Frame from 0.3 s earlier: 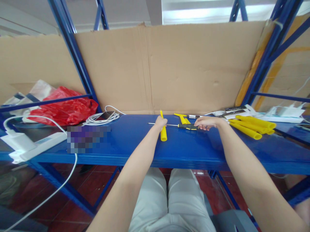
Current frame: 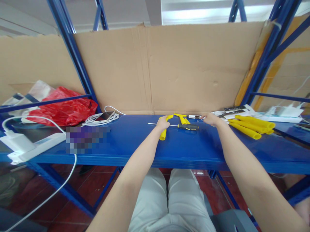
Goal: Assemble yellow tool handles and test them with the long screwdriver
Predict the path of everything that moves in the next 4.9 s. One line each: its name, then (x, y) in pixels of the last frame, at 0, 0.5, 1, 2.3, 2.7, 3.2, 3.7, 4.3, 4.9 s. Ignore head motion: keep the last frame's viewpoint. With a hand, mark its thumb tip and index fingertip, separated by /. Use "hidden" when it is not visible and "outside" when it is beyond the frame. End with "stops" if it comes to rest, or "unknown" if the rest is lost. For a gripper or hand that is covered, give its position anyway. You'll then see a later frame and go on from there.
yellow T-shaped scraper handle: (165, 128) (168, 128) (176, 124) (179, 119) (180, 119) (183, 118) (183, 118) (180, 115) (180, 116)
left hand: (167, 125)/(168, 116) (172, 125)/(179, 116) (178, 125)/(185, 119) (176, 125)/(184, 119) (176, 125)/(184, 121) (177, 124)/(187, 120) (177, 124)/(187, 119) (175, 122)/(184, 115) (175, 124)/(185, 114)
right hand: (202, 122)/(198, 121) (199, 124)/(196, 124) (194, 121)/(194, 121) (183, 119)/(186, 117) (184, 122)/(186, 118) (187, 122)/(188, 114) (187, 120)/(188, 115) (183, 115)/(186, 112) (185, 110)/(187, 115)

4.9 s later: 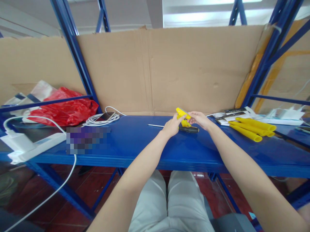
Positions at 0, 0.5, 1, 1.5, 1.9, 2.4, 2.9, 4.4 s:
long black and yellow screwdriver: (181, 129) (181, 129) (181, 129) (181, 129) (181, 129) (181, 129) (179, 127) (208, 109)
yellow T-shaped scraper handle: (181, 117) (172, 125) (176, 126) (176, 128) (176, 128) (175, 124) (167, 123) (167, 127)
left hand: (175, 126)/(186, 115) (175, 121)/(173, 109) (183, 124)/(183, 113) (184, 125)/(186, 114) (184, 125)/(187, 114) (181, 118)/(180, 108) (170, 119)/(167, 114) (172, 124)/(169, 115)
right hand: (185, 112)/(187, 117) (207, 123)/(205, 123) (208, 124)/(207, 124) (187, 114)/(188, 116) (184, 115)/(187, 116) (183, 116)/(186, 113) (189, 132)/(194, 129) (226, 102)/(227, 106)

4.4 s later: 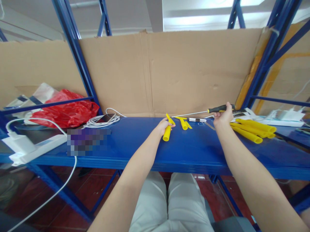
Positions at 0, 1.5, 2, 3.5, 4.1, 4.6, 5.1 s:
long black and yellow screwdriver: (208, 111) (205, 109) (202, 109) (197, 107) (195, 107) (195, 107) (196, 109)
right hand: (226, 104)/(227, 108) (221, 100)/(224, 104) (227, 101)/(222, 105) (218, 96)/(220, 100) (217, 100)/(216, 103) (217, 103)/(217, 104) (215, 99)/(216, 104)

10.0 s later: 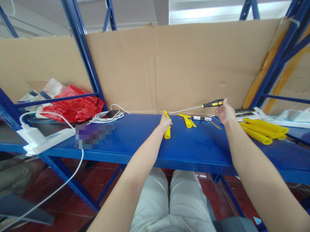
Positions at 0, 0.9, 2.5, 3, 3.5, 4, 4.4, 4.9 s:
long black and yellow screwdriver: (201, 106) (203, 108) (192, 117) (187, 126) stops
right hand: (224, 94)/(223, 105) (221, 96)/(223, 106) (207, 108)/(210, 111) (199, 124)/(205, 126) (198, 125)/(205, 129) (204, 118)/(206, 123) (210, 120)/(212, 120) (206, 121)/(208, 117)

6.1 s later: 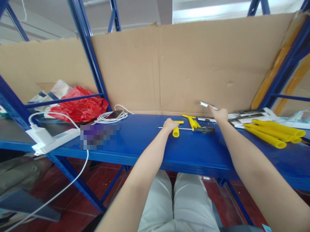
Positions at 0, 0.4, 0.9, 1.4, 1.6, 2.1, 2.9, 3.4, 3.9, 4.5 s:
yellow T-shaped scraper handle: (176, 128) (174, 126) (167, 120) (169, 116) (167, 115) (171, 115) (187, 123) (189, 125) (190, 125) (188, 128)
black and white packaging card: (207, 105) (201, 103) (193, 108) (189, 110) (185, 113) (182, 109) (182, 110) (183, 107) (185, 109) (183, 110)
left hand: (179, 126)/(175, 123) (177, 122)/(177, 121) (166, 113)/(165, 113) (163, 112)/(163, 112) (166, 112)/(166, 112) (168, 112)/(172, 111) (179, 113)/(179, 112) (173, 107)/(178, 107) (189, 113)/(188, 116) (189, 121)/(189, 118)
right hand: (209, 106)/(214, 111) (203, 103)/(207, 109) (193, 108)/(200, 108) (193, 109)/(195, 108) (189, 112)/(192, 111) (187, 110)/(191, 110) (184, 113)/(189, 113) (186, 109)/(192, 111) (187, 109)/(193, 112) (189, 112)/(196, 112)

